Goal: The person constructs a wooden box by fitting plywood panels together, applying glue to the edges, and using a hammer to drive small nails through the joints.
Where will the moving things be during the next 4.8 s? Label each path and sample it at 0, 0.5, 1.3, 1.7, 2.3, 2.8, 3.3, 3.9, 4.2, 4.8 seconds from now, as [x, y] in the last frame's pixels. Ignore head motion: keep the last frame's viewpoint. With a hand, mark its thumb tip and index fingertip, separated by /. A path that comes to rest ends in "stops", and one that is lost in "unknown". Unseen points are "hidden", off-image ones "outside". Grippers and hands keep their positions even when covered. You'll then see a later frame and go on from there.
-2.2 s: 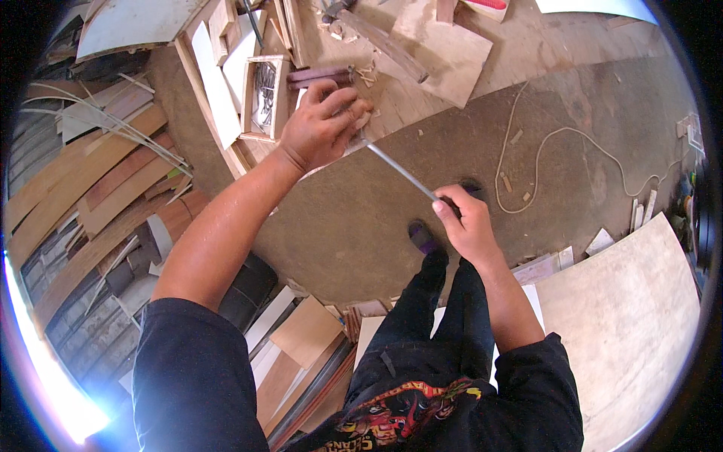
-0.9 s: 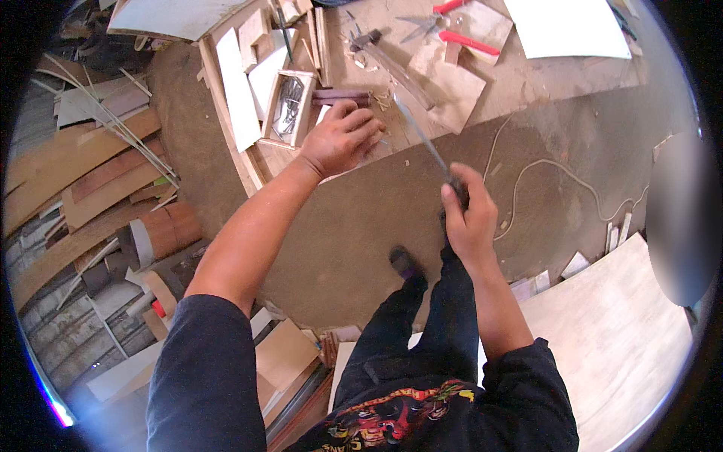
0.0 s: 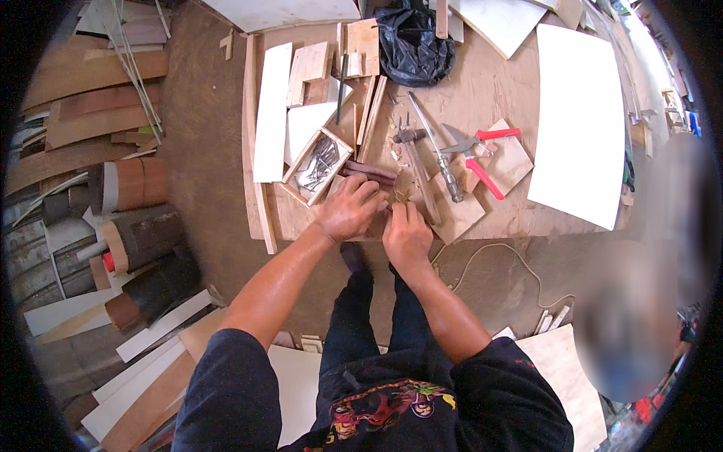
triangular plywood piece: [382, 203] [375, 207] [341, 215] [344, 219] [343, 212] [340, 211] [352, 203] [355, 208] stops
left hand: [375, 209]/[383, 195] [372, 207]/[378, 192] [348, 212]/[322, 200] [350, 215]/[336, 200] [354, 223]/[338, 209] [347, 221]/[332, 207] [353, 216]/[340, 202] stops
right hand: [392, 216]/[395, 212] [398, 153]/[400, 149] [344, 211]/[339, 196] [347, 214]/[344, 202] [338, 209]/[341, 200] [345, 214]/[334, 196] [360, 201]/[351, 186] [372, 202]/[354, 190] [371, 199]/[352, 187] [420, 119]/[423, 112]

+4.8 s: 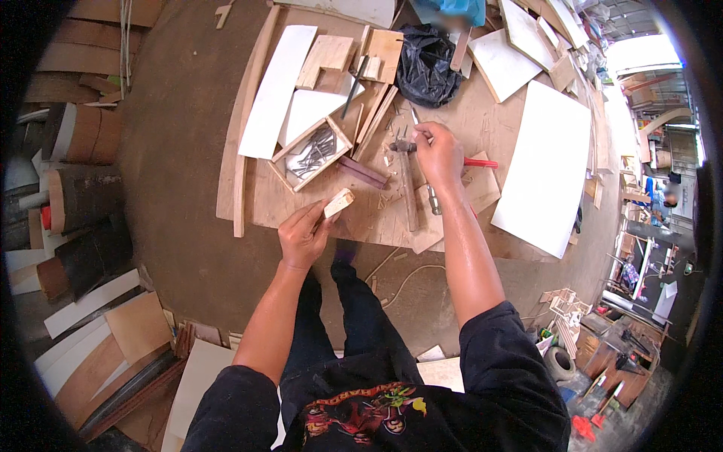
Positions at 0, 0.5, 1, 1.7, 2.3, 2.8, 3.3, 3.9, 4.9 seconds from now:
triangular plywood piece: [339, 203] [338, 205] [338, 205] [338, 200] [336, 225] [335, 230] stops
small nail: hidden hidden hidden hidden hidden [349, 221] [335, 216] [337, 217] [338, 221]
left hand: [329, 216]/[326, 200] [328, 217]/[325, 202] [326, 217]/[325, 200] [335, 216]/[327, 198] [345, 188]/[351, 172] [334, 184]/[348, 180] [340, 185]/[350, 187] [346, 189]/[354, 191] [347, 189]/[353, 188]
right hand: [415, 135]/[419, 130] [404, 109]/[405, 107] [407, 134]/[408, 129] [341, 202]/[347, 184] [354, 195]/[347, 177] [352, 219]/[355, 216] [338, 217]/[343, 217] [340, 217]/[344, 219] [339, 225]/[345, 219]

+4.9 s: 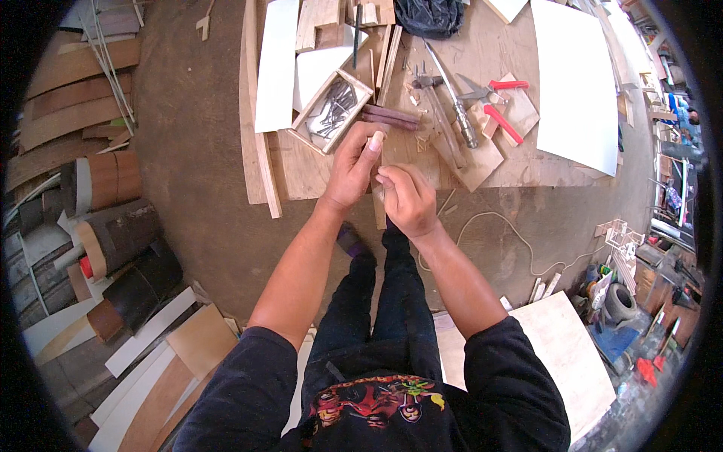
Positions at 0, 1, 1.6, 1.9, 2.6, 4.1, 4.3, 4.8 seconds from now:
wooden-handled hammer: [443, 119] [443, 119] [443, 119] [443, 119] [443, 119] [395, 151] [389, 153] [415, 190]
triangular plywood piece: [377, 190] [379, 193] [379, 192] [379, 191] [377, 183] [378, 164] [375, 166] [379, 183]
right hand: [380, 178]/[384, 169] [385, 167]/[387, 165] [393, 173]/[391, 168] [384, 173]/[384, 166] [412, 152]/[429, 144] [368, 169]/[381, 167] [369, 170]/[381, 167] [408, 214]/[412, 201]

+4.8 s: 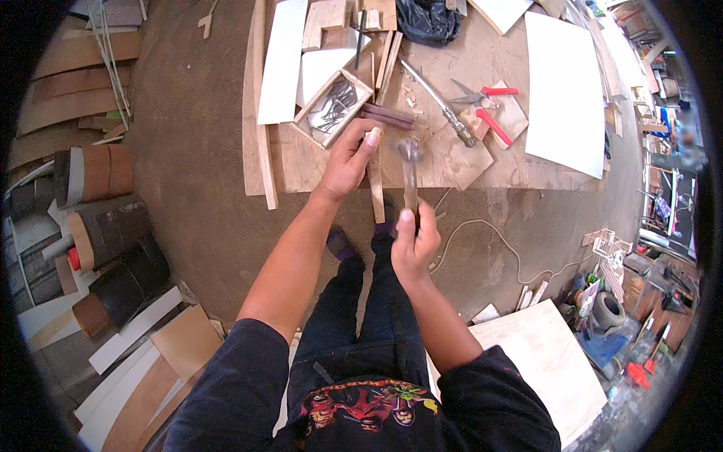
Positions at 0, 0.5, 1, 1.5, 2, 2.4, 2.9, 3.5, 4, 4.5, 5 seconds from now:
wooden-handled hammer: [410, 184] [400, 200] [402, 199] [406, 197] [399, 193] [416, 194] [413, 195] [397, 200] [398, 203] [406, 204] [398, 199]
right hand: [403, 209]/[406, 197] [406, 225]/[410, 208] [408, 225]/[415, 206] [414, 226]/[417, 208] [411, 220]/[409, 205] [416, 222]/[417, 206] [414, 222]/[415, 206] [407, 225]/[412, 207] stops

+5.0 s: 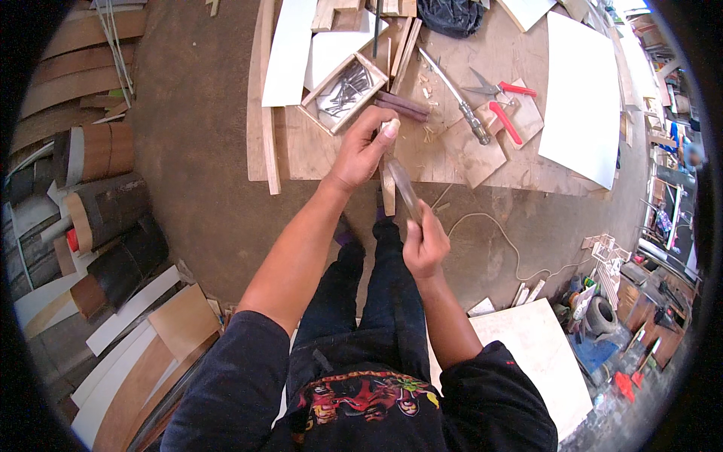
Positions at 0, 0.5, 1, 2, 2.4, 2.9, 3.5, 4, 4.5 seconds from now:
wooden-handled hammer: [407, 193] [444, 182] [490, 153] [434, 165] [446, 108] [445, 98] stops
triangular plywood piece: [386, 176] [391, 170] [397, 160] [360, 210] [326, 188] [303, 177] [299, 176] [324, 169] [365, 169]
small nail: hidden hidden hidden hidden hidden hidden hidden [330, 123] [366, 137]
left hand: [394, 127]/[396, 122] [404, 122]/[402, 118] [394, 103]/[384, 103] [321, 181]/[330, 180] [288, 159]/[295, 160] [281, 142]/[290, 152] [276, 137]/[290, 144] [297, 127]/[312, 136] [340, 117]/[355, 134]
right hand: [409, 219]/[420, 201] [402, 205]/[422, 201] [427, 192]/[446, 171] [408, 214]/[416, 187] [436, 124]/[439, 133] [372, 109]/[378, 102] [340, 108]/[342, 102] [333, 122]/[335, 122] [368, 131]/[373, 128]

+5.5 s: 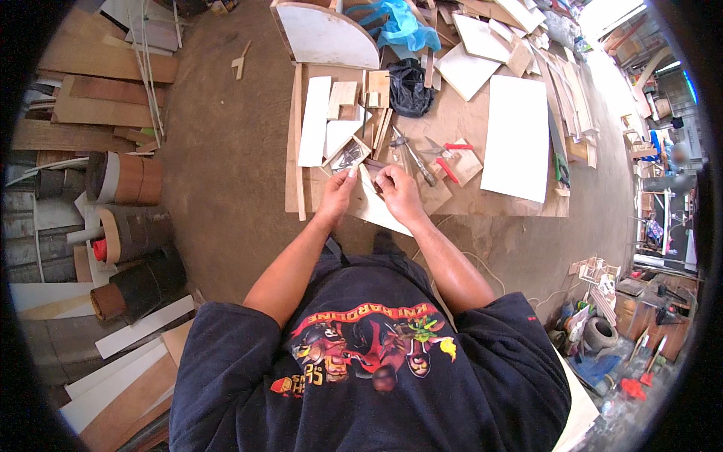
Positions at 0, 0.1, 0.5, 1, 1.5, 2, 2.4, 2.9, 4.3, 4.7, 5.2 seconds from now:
wooden-handled hammer: [404, 158] [404, 158] [404, 158] [404, 158] [403, 160] [407, 177] [398, 177] [388, 181] [372, 205] [380, 204] [373, 204]
triangular plywood piece: [371, 203] [371, 203] [372, 204] [372, 209] [357, 205] [365, 197] [367, 199] [360, 197] [370, 185] stops
left hand: [353, 171]/[364, 174] [352, 171]/[362, 172] [356, 172]/[366, 174] [360, 175]/[366, 184] [332, 174]/[340, 177] [348, 184]/[346, 181] [358, 203]/[354, 192] [351, 204]/[348, 193] [347, 197]/[344, 191] stops
right hand: [378, 177]/[380, 177] [377, 177]/[380, 177] [378, 177]/[380, 177] [375, 181]/[378, 181] [400, 173]/[412, 170] [396, 197]/[401, 194] [391, 197]/[396, 191] [382, 198]/[390, 187] [371, 221]/[380, 204] stops

